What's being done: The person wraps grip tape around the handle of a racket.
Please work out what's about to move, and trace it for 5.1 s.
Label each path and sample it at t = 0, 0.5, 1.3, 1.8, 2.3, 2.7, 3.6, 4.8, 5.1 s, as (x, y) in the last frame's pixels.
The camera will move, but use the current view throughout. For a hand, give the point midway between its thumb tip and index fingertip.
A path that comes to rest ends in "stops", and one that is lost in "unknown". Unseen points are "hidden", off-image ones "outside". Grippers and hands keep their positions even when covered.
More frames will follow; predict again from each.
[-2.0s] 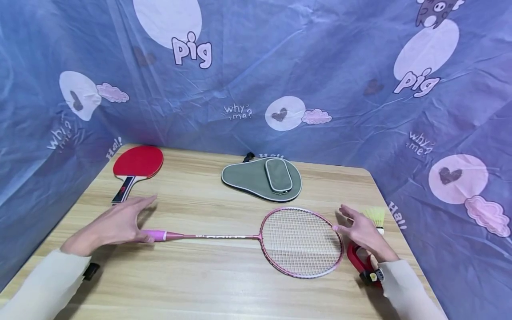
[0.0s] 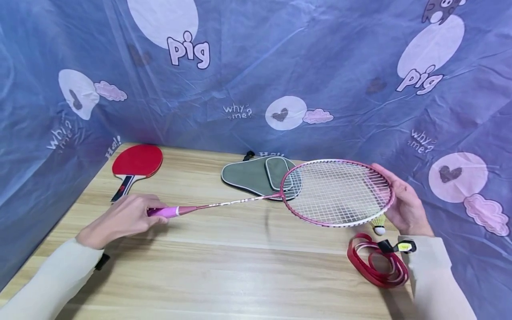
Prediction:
pink badminton racket: (249, 200) (261, 188) (259, 133) (234, 90) (232, 76) (246, 82) stops
left hand: (167, 220) (183, 219) (208, 209) (224, 202) (240, 198) (249, 198) (248, 183) (251, 189) (251, 190)
right hand: (391, 174) (428, 130) (350, 139) (257, 191) (235, 217) (239, 220) stops

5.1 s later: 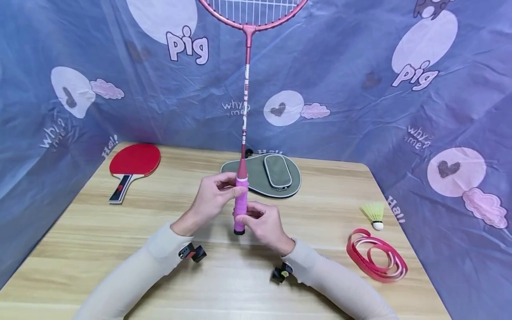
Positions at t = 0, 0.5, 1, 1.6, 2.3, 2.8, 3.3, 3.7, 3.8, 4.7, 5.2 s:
pink badminton racket: (246, 80) (245, 81) (242, 79) (245, 81) (240, 79) (239, 79) (248, 84) (248, 84) (249, 84) (258, 84) (257, 82)
red grip tape: (377, 255) (377, 255) (377, 255) (377, 255) (361, 245) (357, 234) (344, 219) (308, 212) (304, 212) (275, 211) (274, 213)
left hand: (249, 185) (249, 186) (247, 186) (249, 187) (248, 185) (248, 185) (251, 188) (252, 190) (253, 190) (259, 190) (255, 181)
right hand: (239, 215) (257, 204) (330, 182) (373, 222) (362, 227) (365, 210) (355, 190) (326, 178) (317, 176) (277, 174) (261, 177)

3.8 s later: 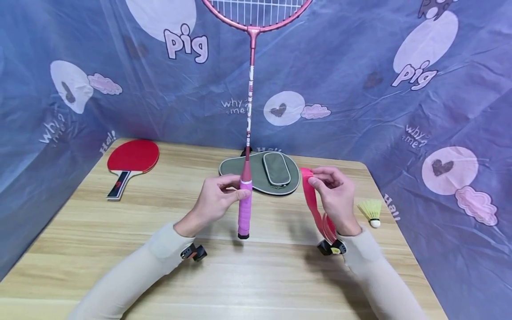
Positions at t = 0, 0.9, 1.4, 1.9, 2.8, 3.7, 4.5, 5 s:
pink badminton racket: (251, 82) (261, 81) (260, 79) (276, 88) (259, 79) (263, 80) (274, 83) (261, 78)
red grip tape: (318, 213) (281, 211) (280, 211) (282, 208) (284, 205) (277, 204) (278, 206) (284, 205)
left hand: (254, 188) (260, 188) (256, 179) (253, 180) (251, 178) (244, 179) (253, 177) (247, 174)
right hand: (317, 174) (278, 172) (263, 175) (259, 174) (257, 175) stops

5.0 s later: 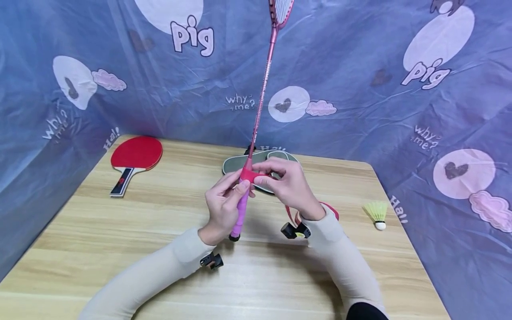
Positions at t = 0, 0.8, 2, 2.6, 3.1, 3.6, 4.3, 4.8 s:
pink badminton racket: (266, 76) (270, 72) (266, 69) (266, 71) (280, 74) (275, 74) (290, 78) (276, 70)
left hand: (250, 175) (251, 172) (255, 171) (260, 171) (263, 178) stops

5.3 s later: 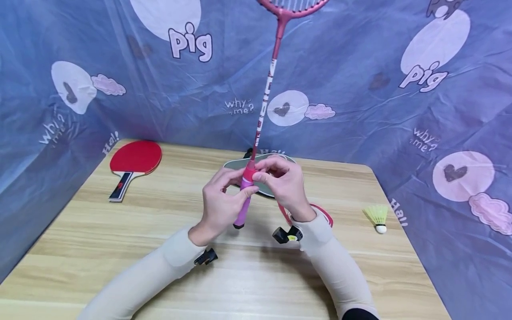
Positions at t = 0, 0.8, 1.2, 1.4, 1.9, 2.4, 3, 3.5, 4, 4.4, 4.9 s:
pink badminton racket: (270, 76) (265, 72) (266, 71) (258, 71) (275, 72) (272, 71) (280, 75) (268, 71) (269, 72) (273, 72) (264, 70)

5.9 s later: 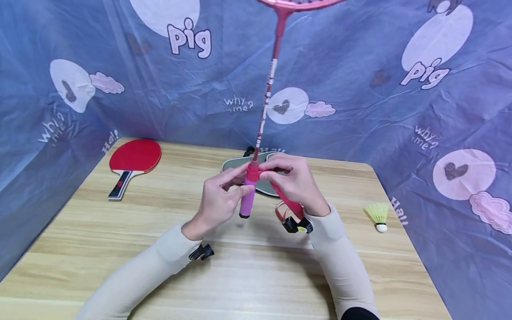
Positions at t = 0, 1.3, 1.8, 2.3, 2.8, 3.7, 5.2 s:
pink badminton racket: (271, 76) (265, 68) (275, 62) (264, 63) (270, 63) (281, 67) (263, 62)
red grip tape: (291, 208) (288, 209) (284, 205) (283, 205) (280, 206) stops

